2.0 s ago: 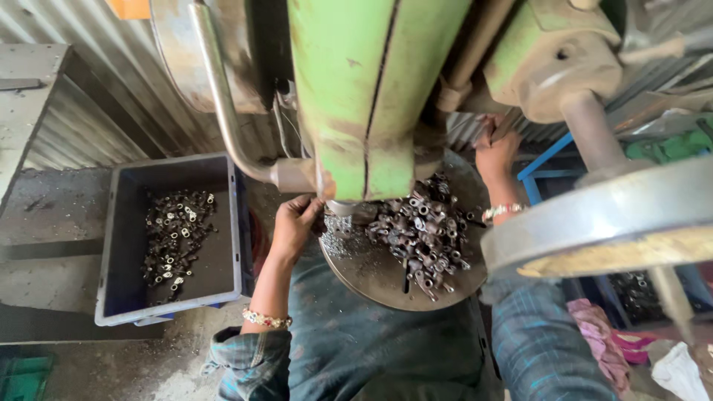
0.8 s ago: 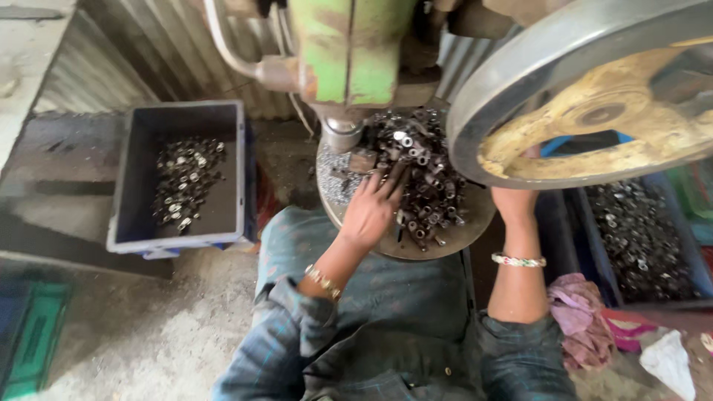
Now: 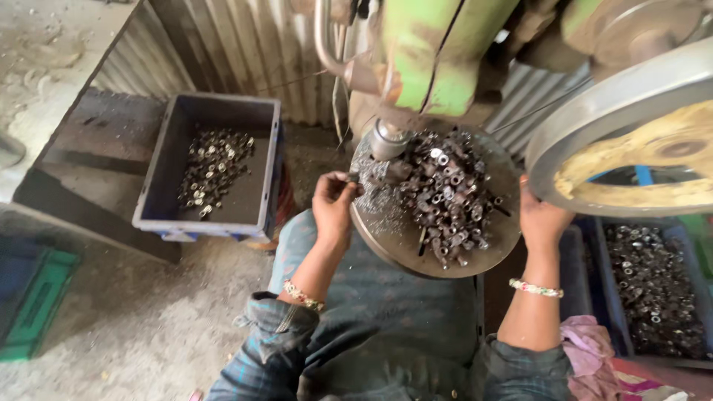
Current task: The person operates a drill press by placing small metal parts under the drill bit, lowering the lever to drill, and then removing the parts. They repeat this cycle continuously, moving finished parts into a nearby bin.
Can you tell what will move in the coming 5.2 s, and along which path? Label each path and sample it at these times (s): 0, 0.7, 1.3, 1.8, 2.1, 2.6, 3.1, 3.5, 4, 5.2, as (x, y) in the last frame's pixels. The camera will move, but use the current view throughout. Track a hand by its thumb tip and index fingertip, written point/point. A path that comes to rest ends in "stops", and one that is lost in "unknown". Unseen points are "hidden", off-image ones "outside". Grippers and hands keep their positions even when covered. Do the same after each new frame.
drill press feed lever: hidden (599, 111) (569, 91) (586, 107) (595, 116) (565, 114) (588, 130) (573, 151) (555, 174) (596, 124)
yellow handwheel with steel rim: (663, 145) (683, 166) (670, 187) (675, 160) (681, 163) (646, 199) (660, 160) (625, 156) stops
small metal part: (352, 182) (364, 154) (364, 161) (356, 162) (360, 157) (365, 169) (326, 151) hidden hidden hidden
left hand: (356, 182)/(347, 174) (363, 155)/(369, 151) (363, 162)/(362, 159) (352, 147)/(349, 161) (358, 149)/(352, 160) (366, 158)/(363, 168) (308, 154)/(316, 160) (417, 230)/(426, 213) (432, 221)/(442, 201) (359, 163)/(359, 159)
right hand: (523, 177)/(546, 168) (532, 175)/(554, 164) (541, 67)/(548, 58) (534, 190)/(547, 176) (530, 195)/(549, 177) (547, 102)/(544, 103) (534, 171)/(537, 160) (524, 180)/(546, 164) (526, 172)/(549, 161) (527, 173)/(547, 173)

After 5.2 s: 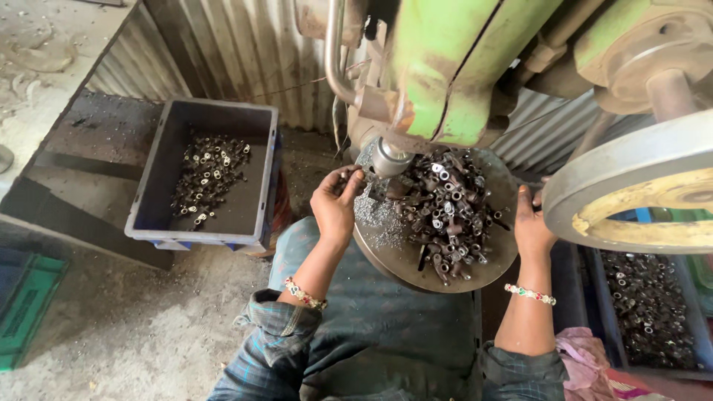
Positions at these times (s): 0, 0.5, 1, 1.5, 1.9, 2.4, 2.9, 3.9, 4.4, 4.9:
blue-grey plastic bin: (207, 174) (207, 174) (207, 174) (207, 174) (207, 174) hidden hidden (207, 167) (213, 176) (228, 191)
drill press feed lever: (590, 139) (578, 163) hidden hidden hidden (513, 163) (522, 113) hidden hidden (581, 165)
yellow handwheel with steel rim: (657, 189) (662, 202) (665, 215) (672, 192) (680, 206) (558, 213) (521, 208) hidden hidden (634, 194)
left hand: (357, 173)/(357, 169) (360, 170)/(365, 174) (358, 170)/(361, 174) (340, 160)/(331, 182) (344, 169)/(342, 181) (357, 166)/(354, 169) (333, 164)/(338, 167) (285, 202)/(245, 193) (275, 223)/(258, 203) (296, 222)/(273, 203)
right hand: (522, 186)/(542, 186) (525, 186)/(546, 182) (542, 81)/(560, 65) (532, 205)/(543, 194) (532, 188)/(538, 181) (506, 150)/(511, 144) (509, 105)/(522, 100) (547, 195)/(561, 187) (546, 197)/(561, 194) (523, 186)/(547, 184)

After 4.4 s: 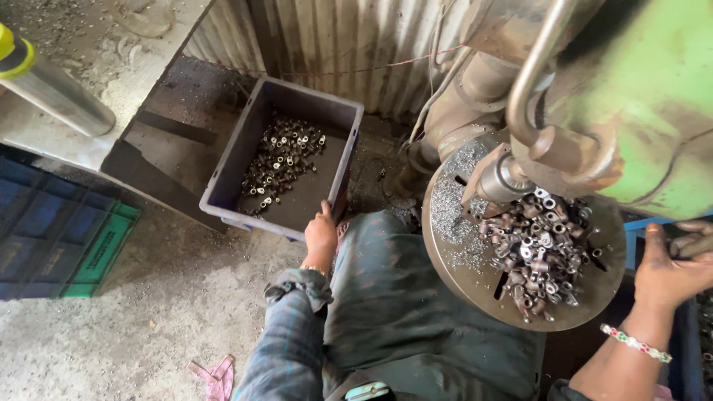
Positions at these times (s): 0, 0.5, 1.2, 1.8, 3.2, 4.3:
blue-grey plastic bin: (284, 159) (297, 177) stops
drill press feed lever: hidden outside hidden hidden (706, 169) outside
small metal part: hidden hidden hidden (423, 196) (443, 184) (426, 182)
left hand: (336, 213)/(322, 191) (358, 216)/(338, 194) (487, 234)/(505, 212) (419, 199)/(422, 192) (439, 178)/(441, 178) (421, 166)/(420, 179)
right hand: (650, 237)/(672, 237) (629, 223)/(663, 226) (619, 218)/(654, 202) (622, 217)/(668, 206) (664, 159)/(654, 150) (620, 250)/(642, 246)

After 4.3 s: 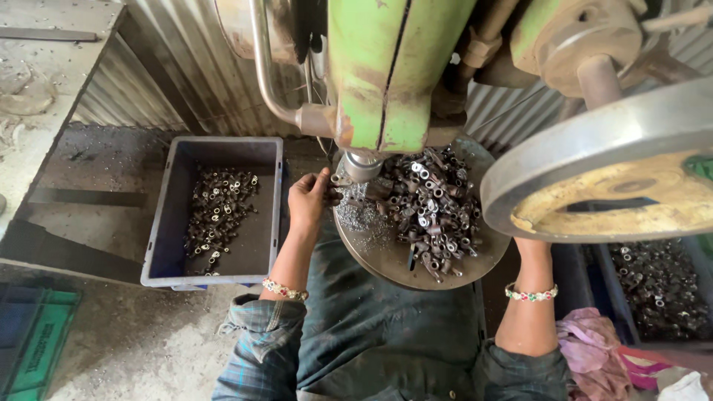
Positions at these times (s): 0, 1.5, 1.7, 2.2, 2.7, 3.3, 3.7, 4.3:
drill press feed lever: (568, 111) (562, 127) (565, 111) (564, 128) (563, 135) (566, 137) (558, 96) (563, 129)
yellow handwheel with steel rim: (618, 178) (578, 183) (578, 183) (578, 183) (578, 183) (602, 190) (592, 218) (617, 174)
small metal part: hidden hidden hidden hidden (333, 193) (353, 175) (350, 178) (324, 182)
left hand: (326, 170)/(330, 181) (359, 229)/(359, 225) (381, 227)/(383, 204) (383, 212)/(383, 194) (324, 190)/(333, 200) (346, 167)/(347, 165) (349, 171)/(342, 179) (323, 173)/(325, 179)
right hand: (513, 198)/(528, 189) (509, 166)/(517, 165) (530, 170)/(525, 159) (513, 163)/(521, 160) (515, 165)/(526, 163) (517, 160)/(526, 156) (529, 95)/(522, 92) (513, 173)/(518, 160)

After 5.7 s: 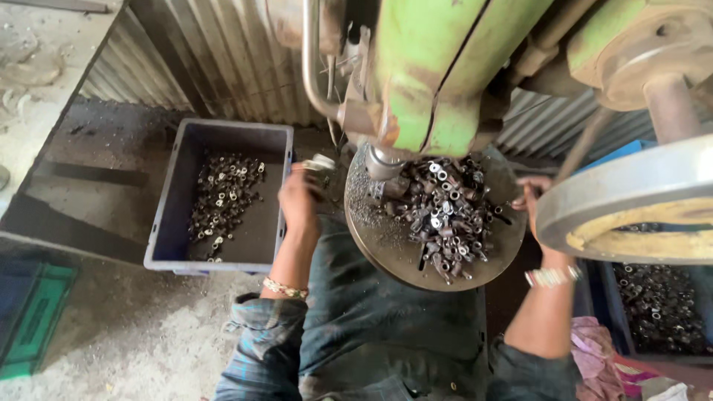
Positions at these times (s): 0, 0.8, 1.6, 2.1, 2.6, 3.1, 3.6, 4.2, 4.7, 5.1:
drill press feed lever: (582, 147) hidden (585, 142) (579, 156) (582, 156) (580, 134) (582, 97) (603, 115) (585, 159) (585, 158)
yellow handwheel with steel rim: (652, 212) (639, 203) (639, 203) (662, 206) (648, 212) (611, 230) (642, 220) (666, 198) (654, 217) (641, 227)
small metal part: hidden (385, 196) (349, 179) (357, 174) (363, 169) (367, 175) (364, 171) (356, 172) (355, 183) (358, 177)
left hand: (300, 167)/(316, 173) (392, 216)/(391, 205) (356, 180)/(344, 175) (351, 170)/(351, 166) (360, 163)/(359, 167) (363, 168)/(366, 169) (362, 164)/(360, 170) (341, 157)/(352, 176) (341, 168)/(353, 188) (348, 161)/(355, 180)
right hand: (523, 181)/(521, 176) (522, 176)/(560, 166) (524, 179)/(541, 173) (525, 181)/(546, 173) (527, 180)/(546, 174) (535, 135)/(544, 130) (543, 93)/(541, 93) (535, 182)/(531, 184) (537, 187)/(534, 186) (540, 181)/(532, 179)

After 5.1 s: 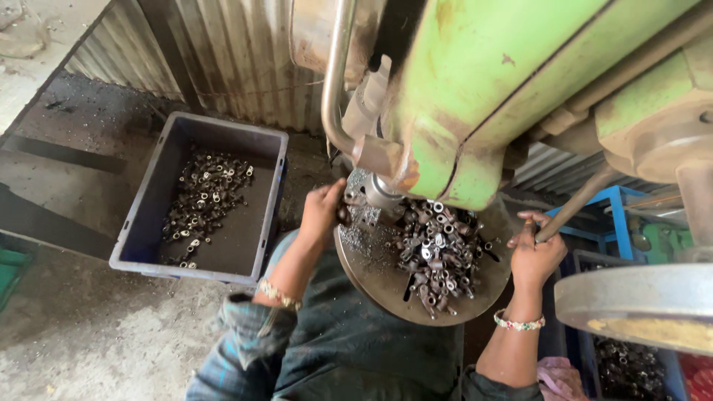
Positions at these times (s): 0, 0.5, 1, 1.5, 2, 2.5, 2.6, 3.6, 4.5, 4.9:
drill press feed lever: (575, 204) (580, 210) (581, 168) (583, 179) (584, 183) (585, 172) (573, 180) (580, 185) (581, 194) (582, 192)
yellow handwheel with steel rim: (652, 306) (653, 333) (646, 329) (609, 281) (626, 262) (643, 266) (643, 266) (643, 266) (668, 285) (677, 280)
small metal part: (351, 196) (354, 198) (362, 197) (364, 191) (296, 163) hidden hidden hidden hidden hidden
left hand: (343, 179)/(347, 199) (348, 182)/(354, 202) (359, 182)/(361, 201) (355, 177)/(360, 194) (274, 170)/(288, 173) (389, 246)/(389, 231) (391, 239)/(392, 224) (356, 196)/(354, 203) (345, 198)/(352, 201) (356, 197)/(356, 204)
right hand: (529, 221)/(522, 218) (532, 224)/(528, 221) (532, 158)/(537, 159) (523, 193)/(521, 191) (529, 207)/(540, 211) (524, 207)/(534, 210) (523, 205)/(532, 210) (527, 205)/(538, 210) stops

